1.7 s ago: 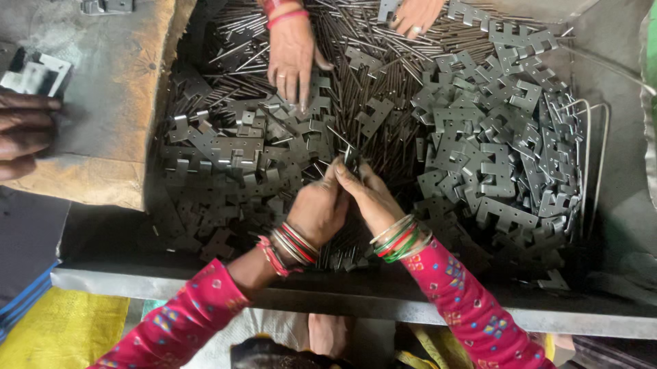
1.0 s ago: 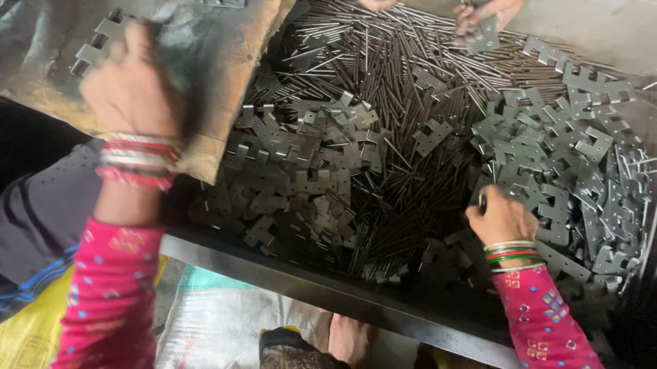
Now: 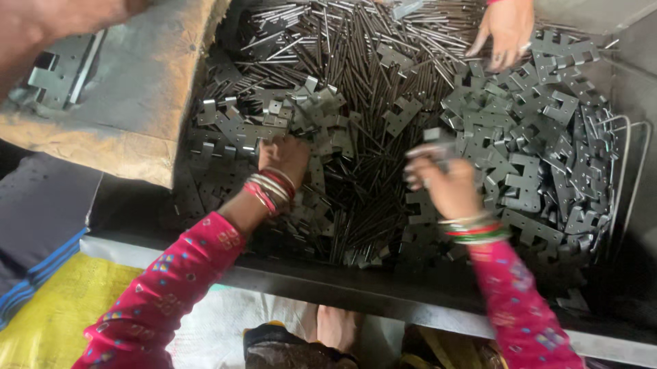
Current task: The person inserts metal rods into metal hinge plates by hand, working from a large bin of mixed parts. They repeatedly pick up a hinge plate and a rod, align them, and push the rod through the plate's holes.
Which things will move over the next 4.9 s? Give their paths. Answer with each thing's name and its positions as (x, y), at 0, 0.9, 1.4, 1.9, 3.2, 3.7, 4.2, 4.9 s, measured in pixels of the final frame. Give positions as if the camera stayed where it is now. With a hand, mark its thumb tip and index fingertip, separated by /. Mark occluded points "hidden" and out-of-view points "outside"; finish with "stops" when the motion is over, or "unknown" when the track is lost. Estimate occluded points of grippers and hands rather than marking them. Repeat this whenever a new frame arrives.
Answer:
notched steel hinge plate: (436, 150) (465, 159) (450, 158) (383, 156) (49, 67) (63, 66) hidden hidden
notched steel hinge plate: hidden (344, 209) (350, 200) (366, 160) (28, 71) (37, 73) hidden hidden
notched steel hinge plate: hidden hidden hidden hidden (429, 127) (532, 144) (326, 185) (428, 149)
notched steel hinge plate: hidden hidden hidden hidden hidden hidden (283, 170) (312, 143)
thin metal rod: hidden (449, 163) (434, 174) (367, 147) hidden hidden hidden hidden
left hand: (296, 160)/(297, 154) (341, 195)/(329, 169) (335, 212)/(342, 196) (368, 183)/(363, 158) (53, 86)/(30, 52) (293, 189)/(291, 185) (300, 197)/(288, 184) (300, 155)/(300, 131)
right hand: (416, 164)/(411, 163) (445, 154)/(436, 150) (430, 155)/(423, 153) (380, 158)/(374, 148) (456, 134)/(461, 135) (547, 133)/(530, 119) (338, 196)/(333, 183) (414, 134)/(398, 132)

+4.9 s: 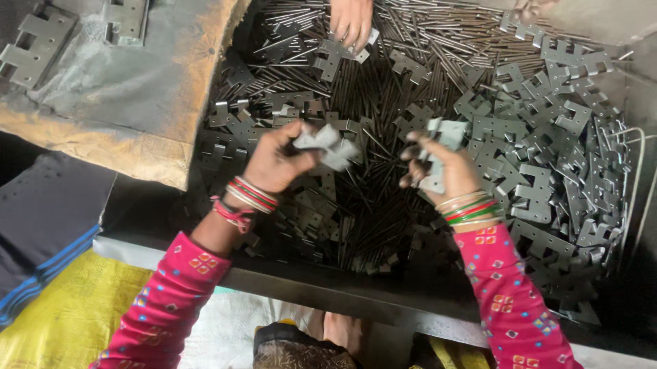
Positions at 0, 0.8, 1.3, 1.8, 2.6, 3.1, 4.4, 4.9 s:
notched steel hinge plate: (441, 154) (269, 86) (94, 74) (94, 74) (94, 74) hidden hidden hidden
notched steel hinge plate: (326, 146) (260, 89) (72, 71) (72, 71) (72, 71) hidden hidden hidden
notched steel hinge plate: hidden hidden (443, 167) (503, 107) (368, 186) (480, 156) (118, 80) (118, 80)
notched steel hinge plate: hidden hidden hidden (309, 122) (339, 149) (354, 114) (95, 73) (95, 73)
notched steel hinge plate: hidden hidden hidden hidden hidden hidden (484, 147) (426, 145)
notched steel hinge plate: hidden hidden hidden (339, 127) (339, 127) (339, 127) (339, 127) (351, 117)
left hand: (316, 157)/(316, 134) (235, 132)/(240, 95) (169, 97)/(135, 58) (309, 161)/(305, 161) (321, 122)/(318, 126) (321, 131)/(336, 108) (287, 129)/(281, 123) (353, 134)/(348, 122)
right hand: (429, 139)/(413, 137) (406, 187)/(416, 165) (422, 187)/(427, 167) (526, 153)/(525, 136) (365, 197)/(374, 186) (504, 123)/(485, 129) (467, 152)/(484, 144) (410, 150)/(417, 146)

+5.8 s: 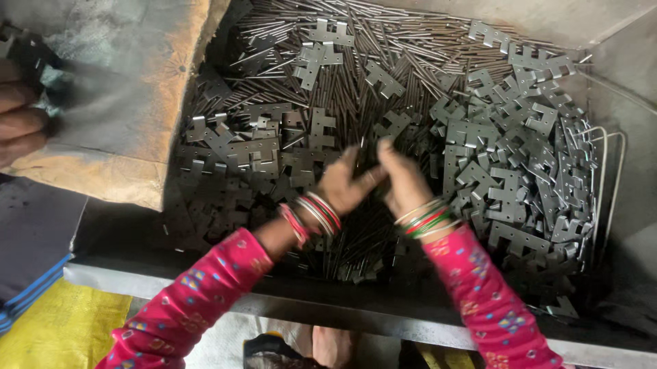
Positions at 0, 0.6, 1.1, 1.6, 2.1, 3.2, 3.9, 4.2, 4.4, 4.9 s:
notched steel hinge plate: (378, 164) (75, 60) (78, 81) (78, 81) (78, 81) hidden hidden hidden hidden hidden
notched steel hinge plate: (364, 164) (50, 62) (52, 82) (52, 82) (52, 82) hidden hidden hidden hidden hidden
notched steel hinge plate: hidden (454, 146) (407, 148) (445, 134) (379, 171) (381, 149) (92, 76) stops
notched steel hinge plate: (322, 131) (322, 131) (322, 131) (326, 127) (328, 127) (370, 148) (57, 90) stops
notched steel hinge plate: hidden hidden hidden hidden hidden hidden (448, 143) (432, 144) (519, 130) (445, 138)
left hand: (378, 170)/(356, 144) (58, 59)/(56, 30) (280, 129)/(274, 119) (313, 127)/(304, 101) (329, 127)/(318, 125) (369, 161)/(370, 151) (165, 103)/(140, 81) (357, 143)/(356, 132) (388, 149)/(393, 139) (390, 154)/(392, 136)
right hand: (386, 148)/(374, 147) (444, 158)/(470, 158) (441, 137)/(423, 142) (453, 136)/(445, 121) (380, 178)/(384, 170) (381, 158)/(377, 147) (420, 170)/(434, 157) (468, 132)/(464, 133) (568, 128)/(551, 129) (432, 136)/(434, 150)

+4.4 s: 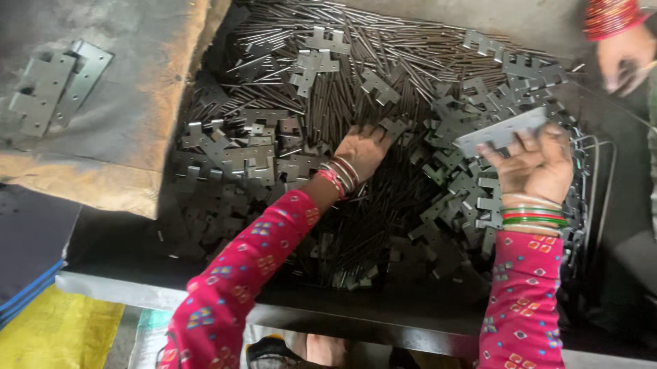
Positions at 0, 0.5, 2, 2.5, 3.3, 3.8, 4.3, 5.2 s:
bent metal wire tongs: (600, 195) (600, 195) (600, 195) (600, 195) (600, 195) (600, 195) (600, 195) (585, 201)
notched steel hinge plate: (503, 133) (433, 141) (386, 144) (86, 59) (84, 52) hidden hidden hidden
notched steel hinge plate: (391, 130) (380, 131) (380, 138) (76, 57) (67, 54) hidden hidden hidden
notched steel hinge plate: hidden hidden hidden (462, 140) (540, 141) (376, 176) (473, 152) (306, 136)
notched steel hinge plate: hidden hidden hidden hidden (286, 182) (322, 170) (295, 131) (317, 139)
thin metal rod: hidden hidden (386, 148) (59, 42) hidden hidden hidden hidden
left hand: (378, 152)/(383, 142) (380, 157)/(382, 139) (366, 162)/(369, 135) (87, 63)/(39, 43) (274, 191)/(281, 166) (309, 179)/(311, 170) (281, 119)/(295, 110) (293, 163)/(301, 139)
right hand: (549, 132)/(533, 132) (421, 140)/(423, 153) (454, 194)/(470, 179) (459, 140)/(470, 138) (553, 123)/(539, 120) (364, 182)/(370, 174) (477, 133)/(471, 132) (575, 219)/(594, 225)

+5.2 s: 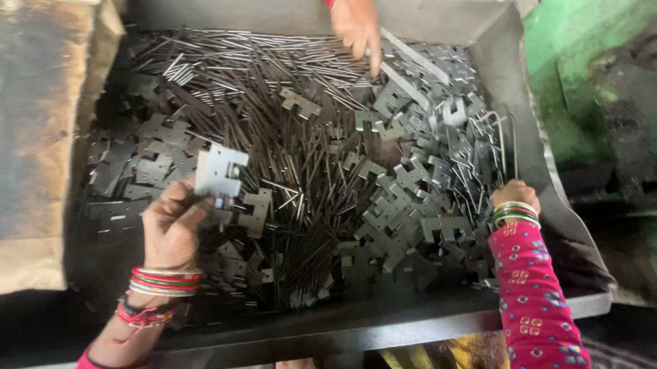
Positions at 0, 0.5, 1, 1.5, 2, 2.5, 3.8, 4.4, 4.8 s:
bent metal wire tongs: (507, 169) (440, 178) (292, 197) (193, 235) (66, 320) (189, 275) (234, 276) (436, 202) (406, 240)
notched steel hinge plate: (210, 172) outside outside hidden hidden hidden hidden hidden hidden
notched steel hinge plate: (223, 172) outside outside hidden hidden hidden hidden hidden hidden
left hand: (209, 201)/(212, 174) outside (286, 220)/(295, 191) (193, 224)/(199, 210) (83, 291)/(85, 288) (227, 259)/(226, 250) (246, 267)/(275, 261) (280, 282)/(269, 277) (272, 275)/(253, 281)

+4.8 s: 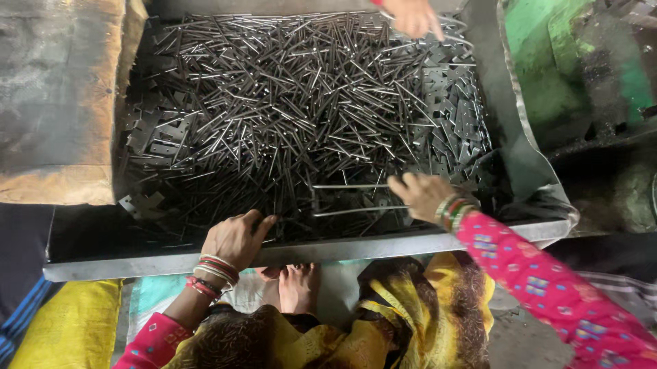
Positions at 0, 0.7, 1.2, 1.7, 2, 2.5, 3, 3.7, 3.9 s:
bent metal wire tongs: (395, 198) (475, 200) (469, 192) (374, 145) (394, 224) (408, 160) (403, 226) (228, 125) (172, 128)
left hand: (272, 219)/(256, 227) (272, 221)/(253, 228) (271, 223)/(256, 227) (266, 221)/(252, 227) (267, 221)/(253, 225) (275, 223)/(261, 226) (274, 217)/(266, 222) (181, 224)/(174, 235) (181, 226)/(173, 236)
right hand: (412, 192)/(394, 177) (502, 200)/(484, 183) (501, 198)/(476, 179) (388, 164)/(394, 135) (416, 245)/(411, 213) (409, 178)/(426, 167) (424, 253)/(425, 220) (240, 150)/(242, 119) (181, 145)/(178, 122)

